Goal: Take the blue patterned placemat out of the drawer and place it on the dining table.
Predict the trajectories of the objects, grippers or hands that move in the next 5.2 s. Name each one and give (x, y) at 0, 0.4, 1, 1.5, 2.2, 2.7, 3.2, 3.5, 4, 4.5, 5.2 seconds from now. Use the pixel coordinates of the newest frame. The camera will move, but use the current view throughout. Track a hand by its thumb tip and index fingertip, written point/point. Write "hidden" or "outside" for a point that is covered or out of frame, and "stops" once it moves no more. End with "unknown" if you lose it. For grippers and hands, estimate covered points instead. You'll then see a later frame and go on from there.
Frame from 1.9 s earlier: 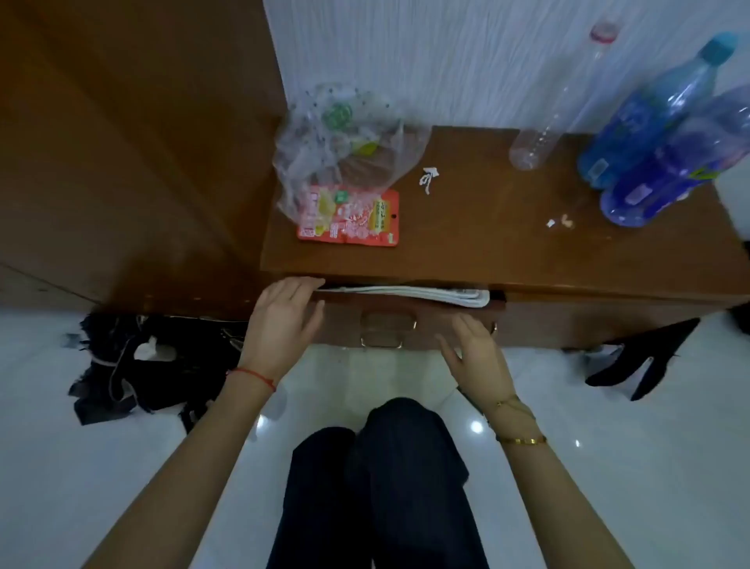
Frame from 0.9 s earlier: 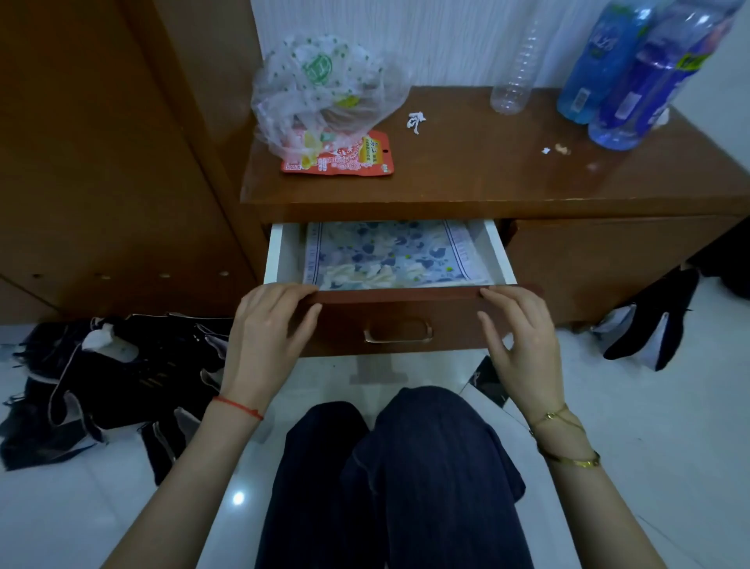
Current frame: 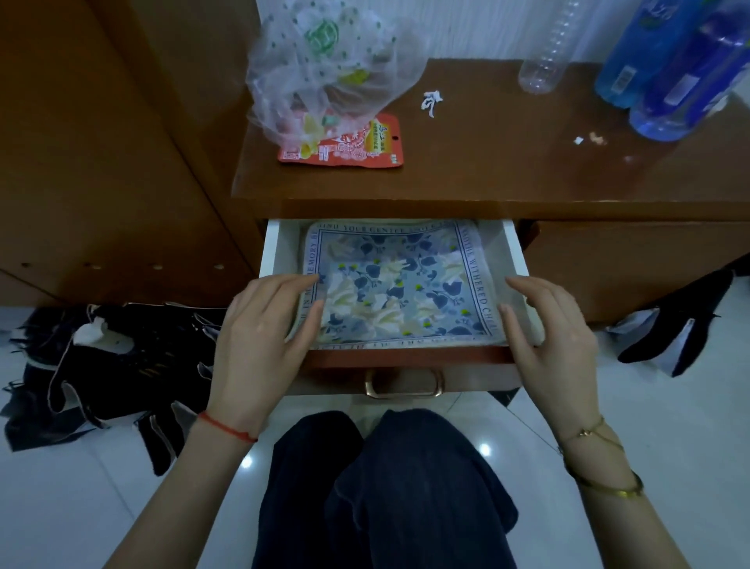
blue floral placemat: (396, 285) (396, 285) (398, 291) (394, 290) (412, 282) (411, 295) (440, 266) (553, 39) hidden hidden hidden
left hand: (317, 303)/(313, 280) (326, 287)/(318, 276) (328, 314)/(311, 325) (324, 319)/(313, 334) (328, 323)/(310, 327) (317, 345)/(280, 337) (281, 345)/(270, 319) (127, 89)/(176, 87) unknown
right hand: (507, 306)/(513, 282) (487, 288)/(494, 277) (483, 303)/(498, 306) (487, 312)/(495, 315) (539, 312)/(539, 293) (564, 339)/(544, 330) (665, 332)/(630, 298) outside unknown

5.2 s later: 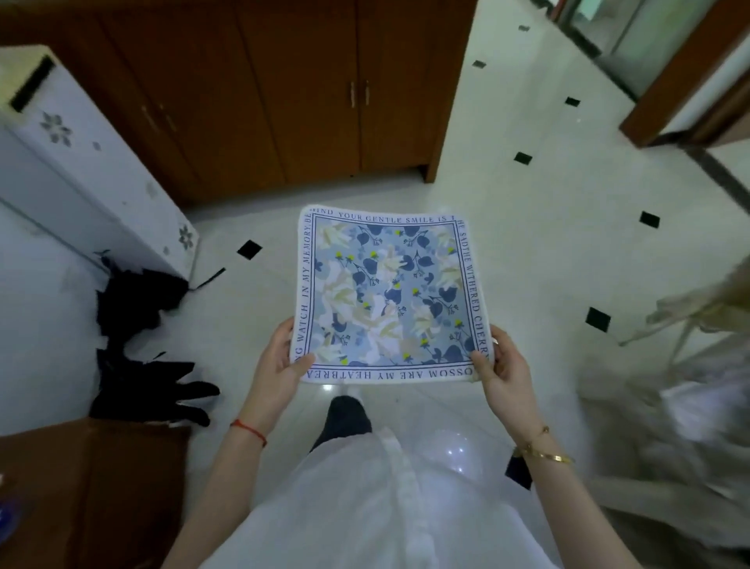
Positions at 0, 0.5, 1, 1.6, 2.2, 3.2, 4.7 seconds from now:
blue floral placemat: (389, 293) (492, 185) (604, 147) outside outside outside outside
left hand: (312, 358)/(308, 317) (421, 196)/(429, 170) (538, 135)/(556, 115) (707, 94)/(725, 81) outside outside outside
right hand: (476, 352)/(476, 327) (542, 240)/(551, 223) (632, 193)/(652, 174) outside outside outside outside

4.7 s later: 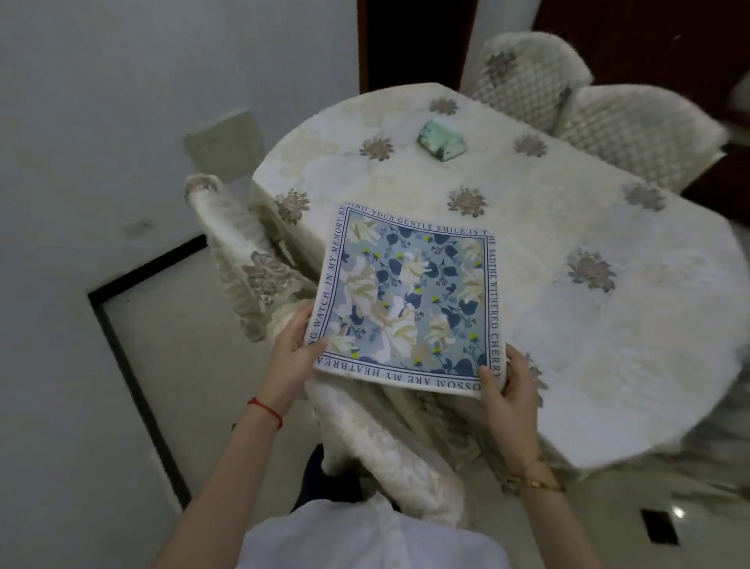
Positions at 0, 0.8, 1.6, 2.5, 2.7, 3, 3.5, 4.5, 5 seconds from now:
blue floral placemat: (408, 299) (483, 300) (481, 309) stops
left hand: (328, 341)/(329, 304) (416, 289)/(425, 269) (412, 297)/(418, 275) (488, 262)/(501, 249) (496, 263)/(505, 248) (488, 265)/(498, 249) (486, 263)/(499, 246) (458, 291)/(467, 270) (440, 320)/(453, 294)
right hand: (482, 366)/(488, 341) (509, 359)/(529, 355) (505, 367)/(525, 362) (508, 282)/(526, 271) (501, 277)/(520, 265) (499, 277)/(517, 263) (528, 294)/(559, 289) (496, 317)/(518, 303) (457, 335)/(484, 318)

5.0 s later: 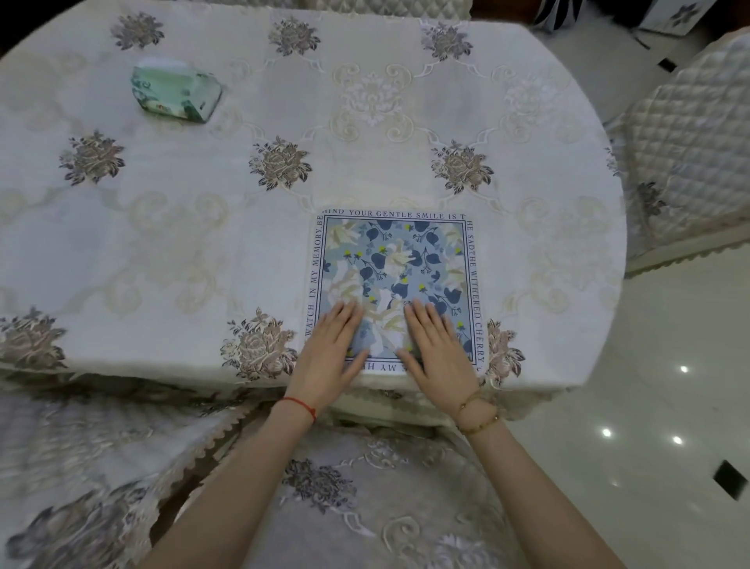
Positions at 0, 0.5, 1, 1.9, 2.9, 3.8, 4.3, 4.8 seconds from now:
left hand: (369, 348)/(358, 304) (349, 350)/(333, 307) (355, 313)/(337, 273) (352, 238)/(336, 205) (366, 296)/(354, 257) (367, 360)/(345, 315) (330, 379)/(320, 340) (360, 469)/(361, 434)
right hand: (399, 349)/(411, 307) (443, 344)/(455, 304) (434, 311)/(444, 275) (433, 243)/(445, 211) (413, 295)/(422, 257) (397, 358)/(414, 314) (481, 375)/(491, 339) (562, 481)/(561, 453)

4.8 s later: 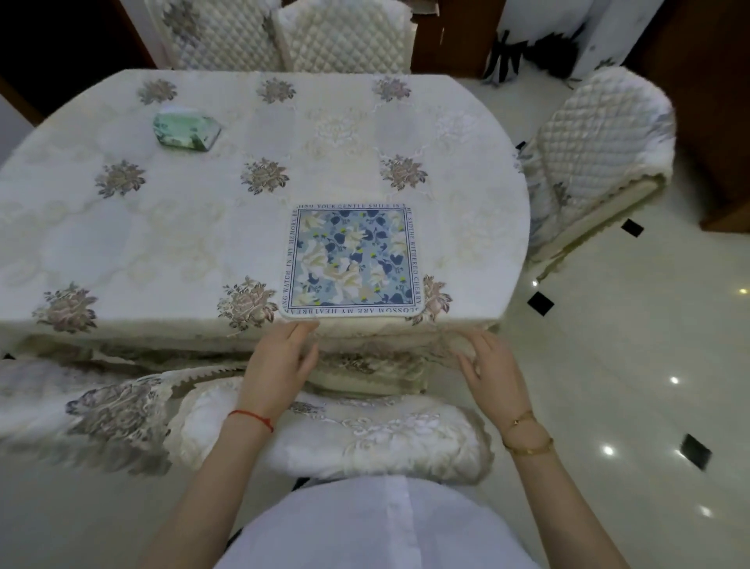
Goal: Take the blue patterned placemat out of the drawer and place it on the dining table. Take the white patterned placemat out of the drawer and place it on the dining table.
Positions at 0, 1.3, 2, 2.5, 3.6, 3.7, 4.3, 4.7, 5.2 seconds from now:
left hand: (314, 345)/(316, 325) (615, 494)/(624, 475) (722, 332)/(721, 322) outside (620, 9)/(614, 6) outside outside outside outside
right hand: (461, 353)/(460, 336) outside outside outside (687, 6)/(681, 5) outside outside outside outside

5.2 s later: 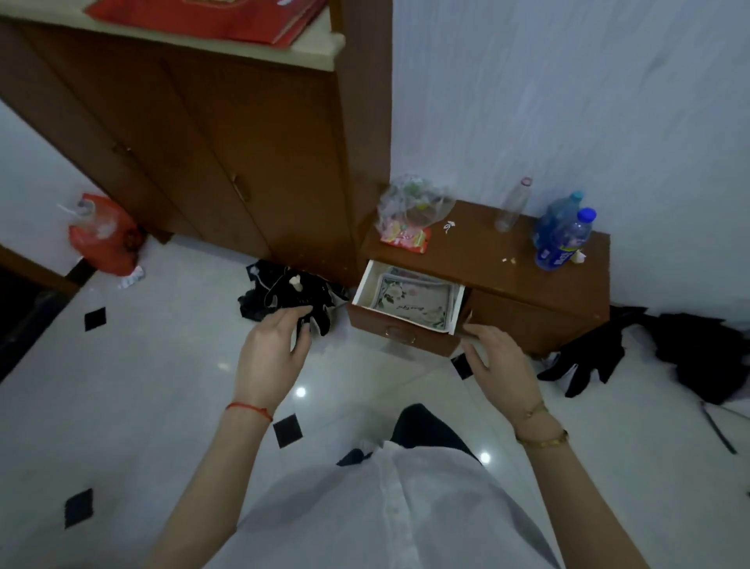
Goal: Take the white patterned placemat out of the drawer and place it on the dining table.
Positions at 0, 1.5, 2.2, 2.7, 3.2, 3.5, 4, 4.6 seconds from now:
white floral placemat: (411, 302) (409, 300) (407, 308) (404, 317) (411, 300) (429, 275) (477, 289) (488, 480)
left hand: (303, 328)/(306, 311) (374, 296)/(375, 292) (366, 305)/(365, 299) (362, 327)/(358, 316) (362, 310)/(364, 292) (365, 285)/(368, 264) (398, 265)/(419, 245) (440, 367)/(478, 373)
right hand: (467, 346)/(466, 331) (444, 315)/(447, 316) (439, 334)/(446, 321) (437, 339)/(447, 330) (447, 331)/(457, 316) (467, 324)/(485, 305) (490, 364)/(516, 356) (398, 556)/outside

